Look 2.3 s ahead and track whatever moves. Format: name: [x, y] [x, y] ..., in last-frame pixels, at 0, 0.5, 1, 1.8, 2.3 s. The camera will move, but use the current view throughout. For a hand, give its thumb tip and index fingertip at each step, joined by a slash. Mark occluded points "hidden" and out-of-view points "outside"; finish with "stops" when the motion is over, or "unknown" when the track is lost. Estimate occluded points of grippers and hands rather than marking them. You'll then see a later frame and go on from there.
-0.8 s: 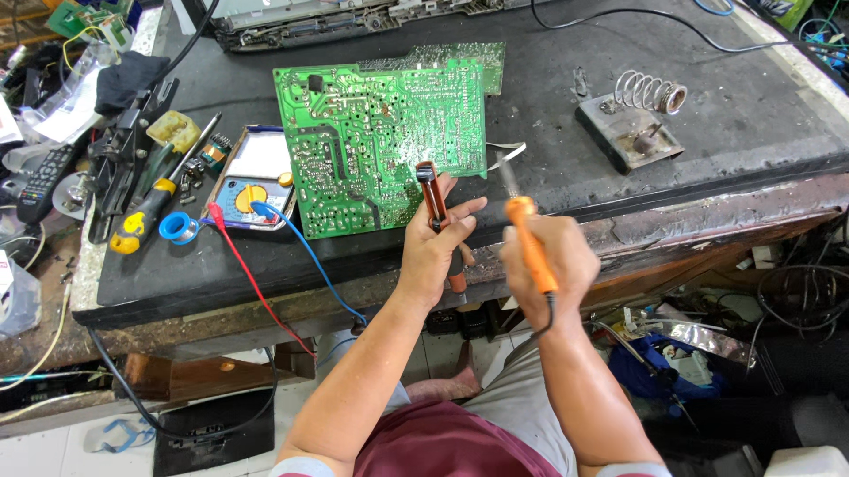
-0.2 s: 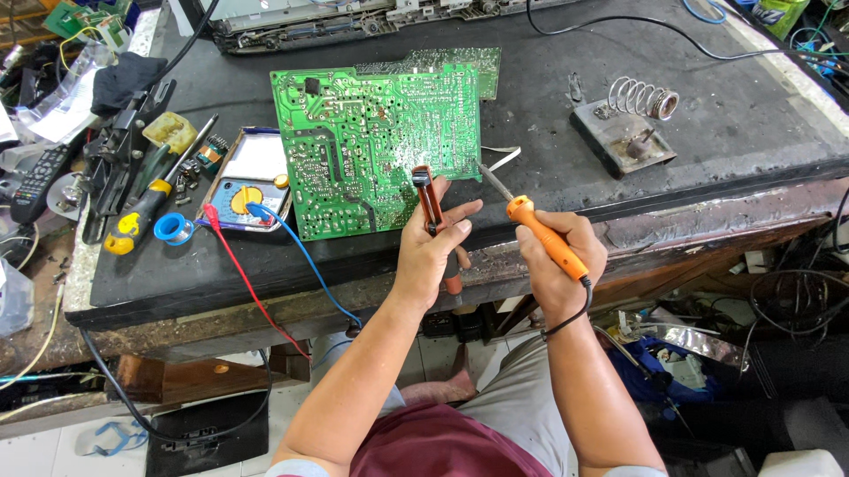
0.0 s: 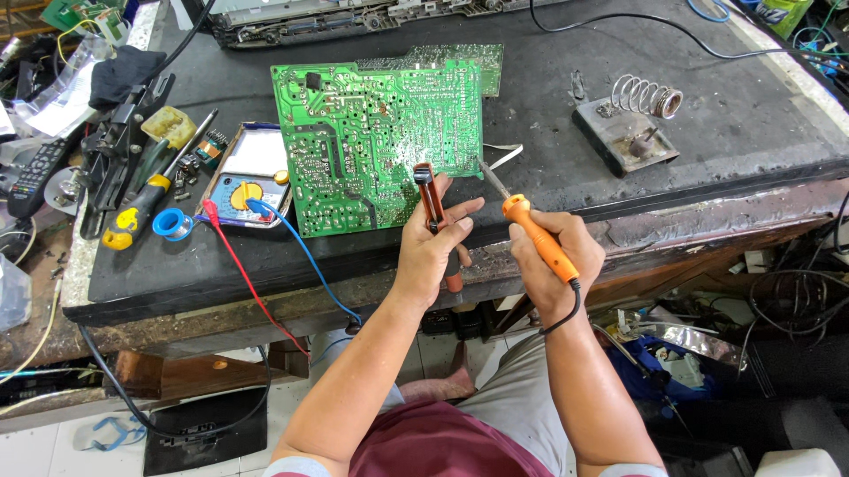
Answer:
orange soldering iron: [529, 224] [554, 221] [566, 202] [560, 201] [559, 201]
right hand: [518, 228]/[534, 217] [535, 220]/[553, 215] [568, 212]/[576, 200] [561, 210]/[570, 198] [560, 212]/[569, 198]

